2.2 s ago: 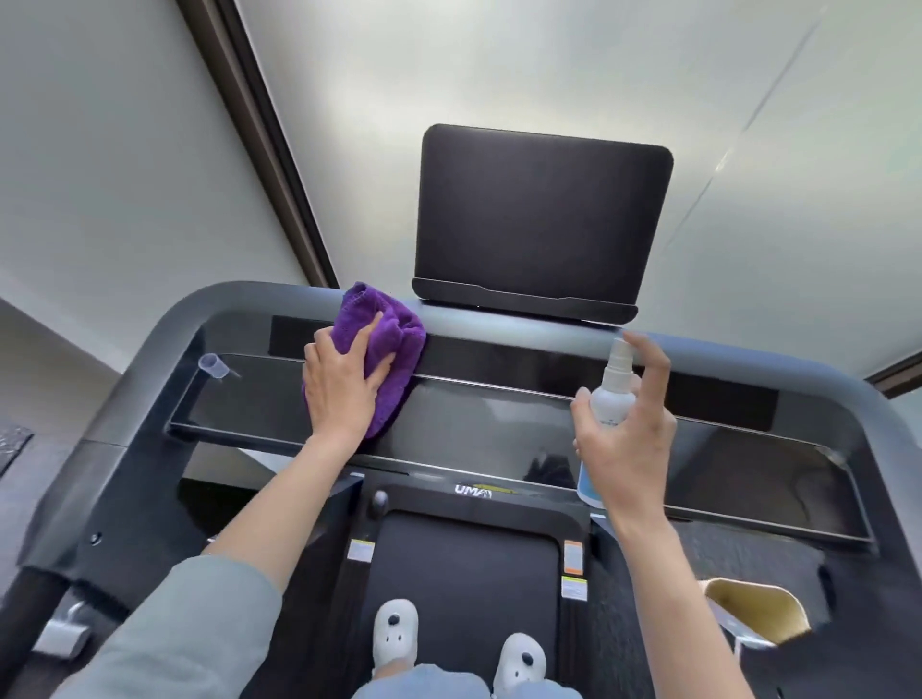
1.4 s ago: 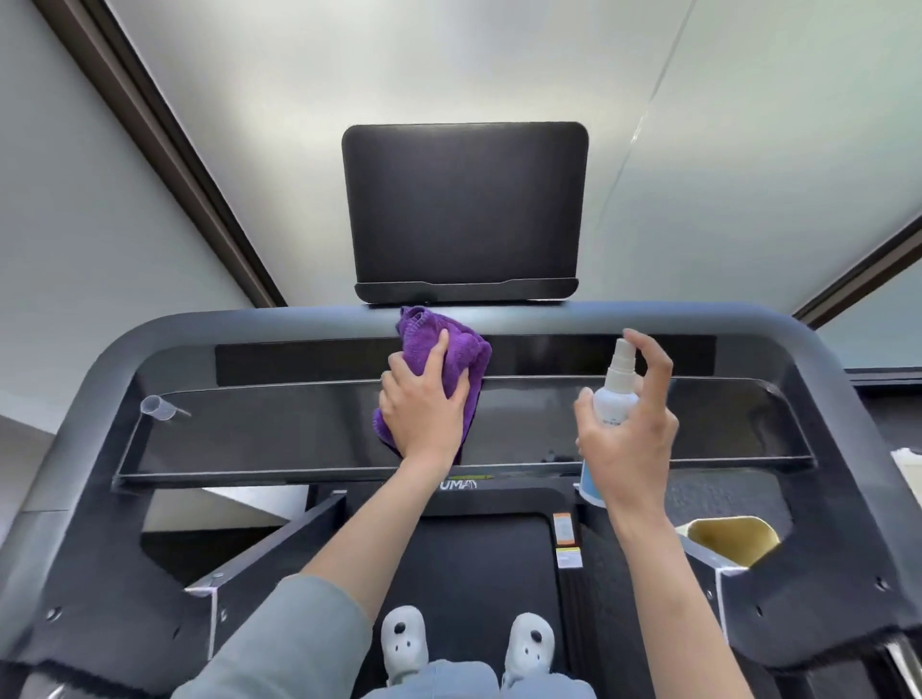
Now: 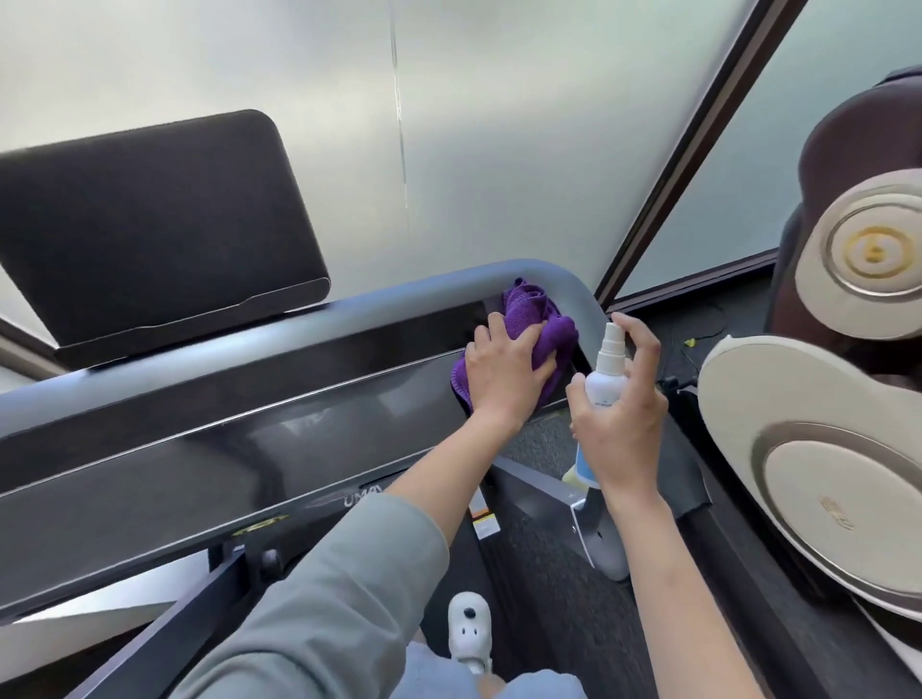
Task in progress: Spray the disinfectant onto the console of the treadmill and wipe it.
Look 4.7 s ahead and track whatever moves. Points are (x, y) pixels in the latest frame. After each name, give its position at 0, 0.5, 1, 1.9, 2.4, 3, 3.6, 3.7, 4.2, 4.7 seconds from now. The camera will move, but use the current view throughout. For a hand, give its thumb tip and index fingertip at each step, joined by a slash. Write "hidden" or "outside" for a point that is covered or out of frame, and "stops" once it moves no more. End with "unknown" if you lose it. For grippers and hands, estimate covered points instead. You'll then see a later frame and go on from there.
purple microfiber cloth: (520, 342) (538, 364) (510, 364) (483, 377) (541, 328) (592, 327) (605, 354) (587, 343) (623, 369) (605, 347)
small white and blue spray bottle: (602, 401) (593, 446) (652, 488) (672, 522) (687, 523) (681, 511) (674, 502) (673, 496) (698, 530) (706, 535)
left hand: (546, 351)/(529, 330) (556, 390)/(545, 372) (527, 352)/(527, 340) (501, 358)/(503, 360) (561, 316)/(559, 300) (633, 342)/(614, 326) (636, 380)/(639, 357) (615, 369)/(623, 344) (684, 395)/(654, 372) (666, 383)/(649, 355)
right hand: (583, 379)/(611, 325) (588, 419)/(631, 374) (640, 450)/(704, 405) (668, 499)/(716, 444) (682, 497)/(741, 445) (675, 485)/(729, 437) (670, 476)/(725, 429) (668, 469)/(722, 420) (691, 496)/(755, 456) (695, 497)/(770, 466)

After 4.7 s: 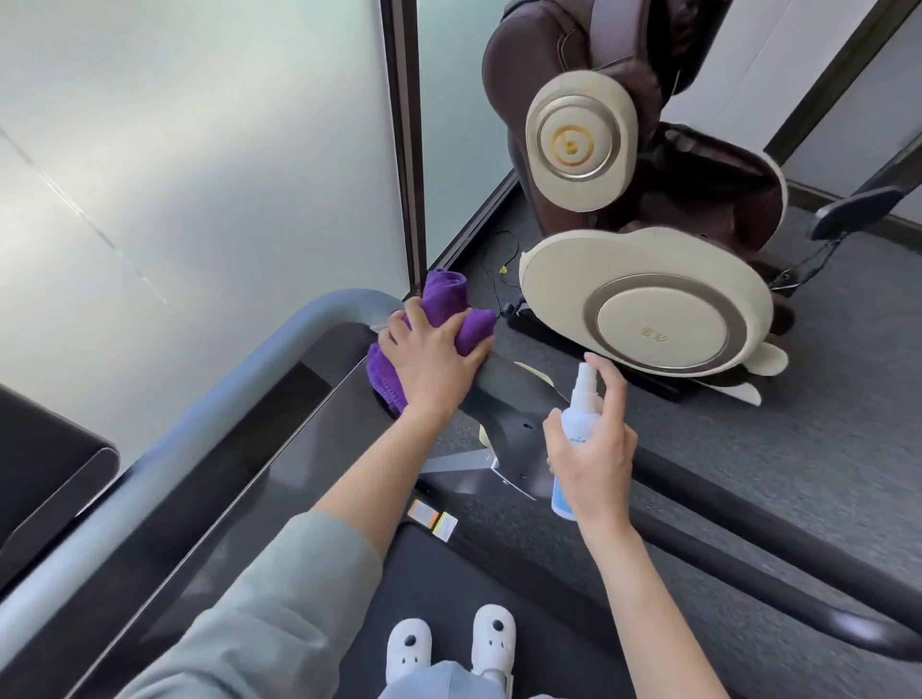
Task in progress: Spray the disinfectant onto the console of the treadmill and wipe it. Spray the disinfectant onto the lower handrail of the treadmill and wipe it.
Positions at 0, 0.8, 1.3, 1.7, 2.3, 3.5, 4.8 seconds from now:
purple microfiber cloth: (431, 336) (501, 374) (399, 344) (358, 384) (367, 384) (470, 383) (600, 598)
small white and blue spray bottle: (578, 437) (617, 455) (562, 442) (531, 444) (516, 436) (633, 519) (798, 556)
left hand: (491, 337)/(467, 320) (558, 386)/(532, 376) (422, 346)/(400, 328) (399, 378)/(379, 368) (406, 375)/(381, 372) (511, 376)/(492, 366) (620, 551)/(589, 538)
right hand: (557, 414)/(584, 361) (598, 427)/(629, 374) (544, 418)/(568, 366) (513, 421)/(531, 366) (499, 413)/(516, 357) (615, 497)/(658, 437) (770, 541)/(774, 487)

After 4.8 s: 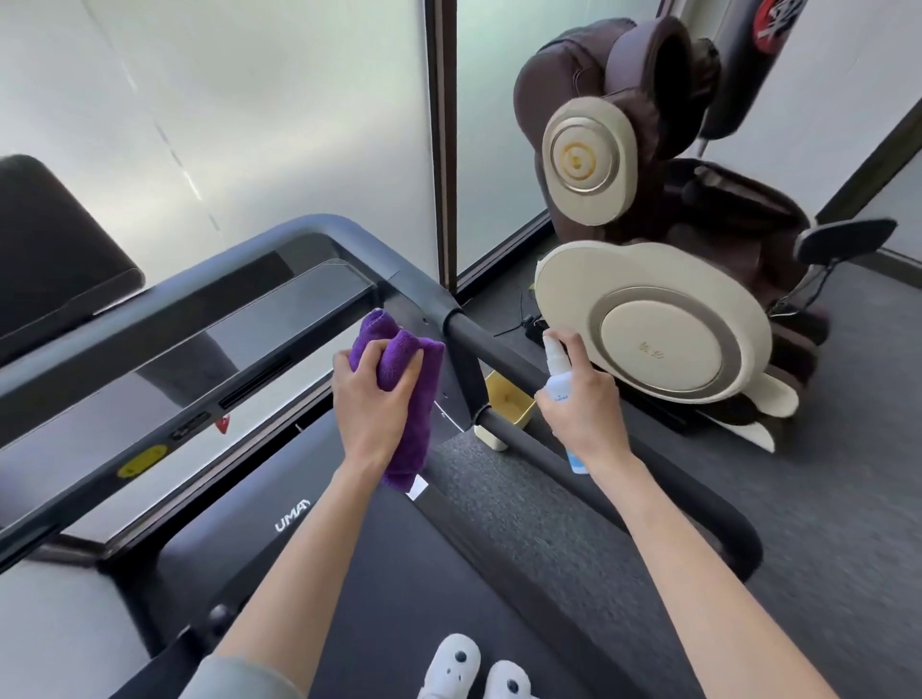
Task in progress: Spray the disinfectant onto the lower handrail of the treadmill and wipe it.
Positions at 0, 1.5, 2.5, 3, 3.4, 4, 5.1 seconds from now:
purple microfiber cloth: (399, 388) (486, 452) (558, 470) (575, 497) (550, 472) (527, 375) (537, 384)
small white and blue spray bottle: (565, 399) (690, 454) (819, 534) (846, 563) (794, 516) (702, 444) (667, 403)
left hand: (415, 353)/(403, 349) (494, 412)/(477, 409) (568, 428)/(552, 423) (585, 450)/(568, 451) (554, 430)/(538, 434) (549, 344)/(497, 335) (555, 356)/(509, 355)
right hand: (551, 391)/(547, 338) (667, 444)/(651, 387) (782, 525)/(772, 459) (803, 552)/(801, 487) (759, 509)/(750, 439) (671, 439)/(664, 379) (640, 401)/(628, 345)

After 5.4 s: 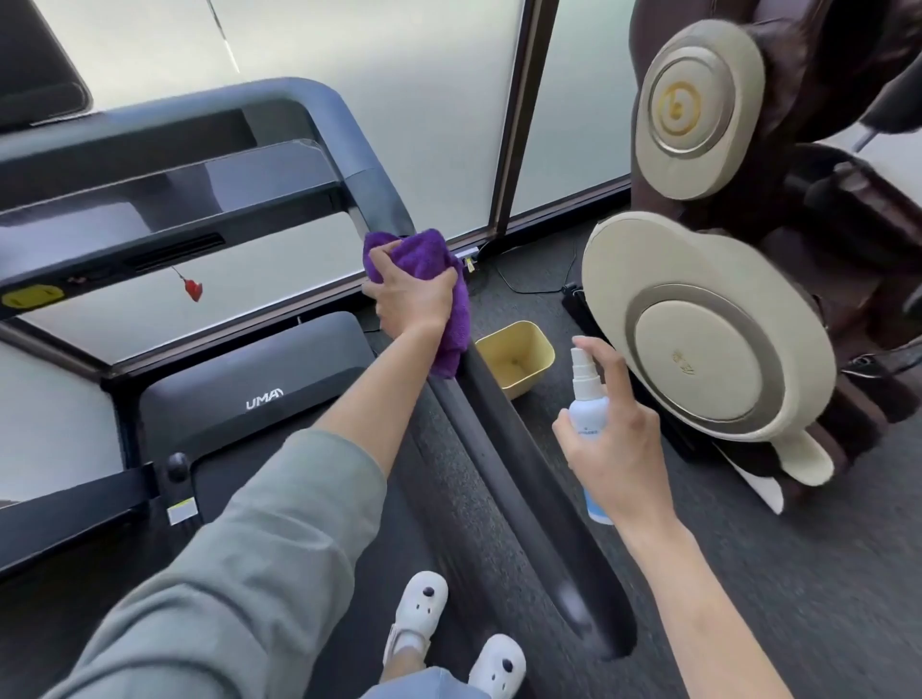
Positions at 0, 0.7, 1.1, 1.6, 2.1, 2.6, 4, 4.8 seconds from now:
purple microfiber cloth: (422, 288) (485, 388) (454, 345) (552, 509) (561, 529) (547, 509) (423, 287) (530, 497)
small white and blue spray bottle: (592, 431) (624, 490) (658, 541) (682, 525) (744, 589) (775, 598) (597, 416) (686, 533)
left hand: (455, 263)/(401, 256) (517, 373)/(460, 338) (496, 340)/(435, 300) (592, 495)/(515, 442) (607, 517)/(525, 461) (587, 473)/(502, 445) (448, 259)/(389, 255) (554, 464)/(496, 452)
right hand: (567, 415)/(575, 341) (591, 474)/(597, 401) (626, 518)/(637, 448) (651, 497)/(678, 431) (704, 556)/(743, 490) (732, 561)/(770, 502) (569, 401)/(578, 331) (650, 508)/(666, 441)

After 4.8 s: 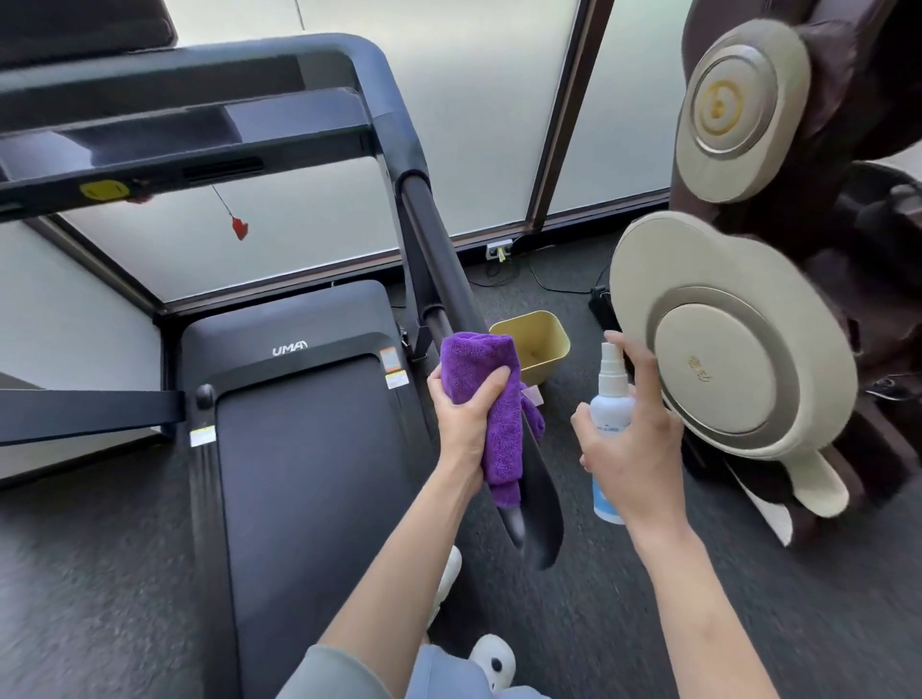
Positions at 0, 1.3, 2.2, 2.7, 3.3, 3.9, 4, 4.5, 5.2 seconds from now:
purple microfiber cloth: (487, 404) (481, 581) (540, 530) (537, 529) (525, 505) (534, 538) (543, 567) (550, 537) (553, 563)
small white and blue spray bottle: (611, 428) (647, 671) (673, 670) (661, 618) (667, 557) (681, 561) (662, 548) (628, 510) (627, 509)
left hand: (510, 371)/(465, 365) (492, 555)/(449, 509) (583, 518)/(503, 466) (578, 522)/(500, 463) (565, 505)/(497, 464) (565, 519)/(496, 516) (574, 544)/(512, 557) (579, 515)/(507, 511) (589, 542)/(519, 548)
right hand: (586, 410)/(602, 338) (613, 627)/(644, 576) (637, 626)/(668, 572) (632, 579)/(662, 526) (648, 551)/(655, 508) (651, 551)/(663, 513) (630, 539)/(644, 503) (590, 501)/(603, 465) (591, 503)/(597, 472)

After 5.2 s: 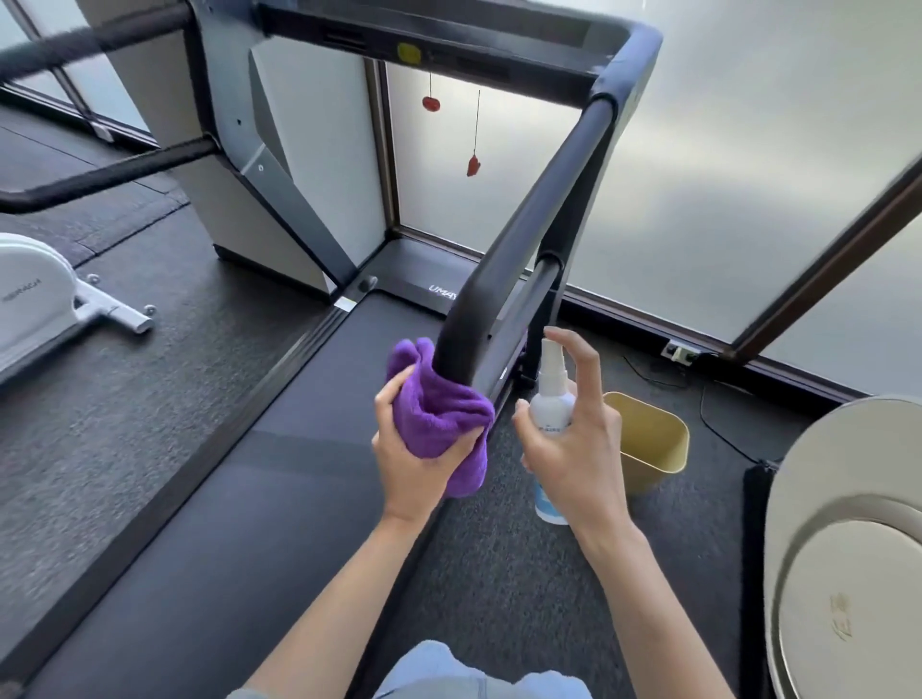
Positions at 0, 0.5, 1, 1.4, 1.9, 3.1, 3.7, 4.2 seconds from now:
purple microfiber cloth: (439, 411) (462, 331) (520, 229) (554, 175) (581, 137) (461, 349) (434, 431) (485, 486)
small white and blue spray bottle: (552, 428) (567, 395) (578, 344) (618, 273) (639, 243) (575, 391) (571, 429) (599, 408)
left hand: (488, 429)/(423, 369) (511, 296)/(477, 255) (571, 202)/(535, 197) (599, 155)/(561, 145) (623, 120)/(601, 143) (507, 342)/(456, 273) (477, 447)/(411, 379) (496, 456)/(409, 458)
right hand: (523, 406)/(543, 336) (543, 374)/(567, 305) (554, 326)/(584, 259) (595, 266)/(621, 202) (615, 236)/(643, 176) (554, 363)/(588, 296) (551, 403)/(578, 337) (568, 404)/(566, 345)

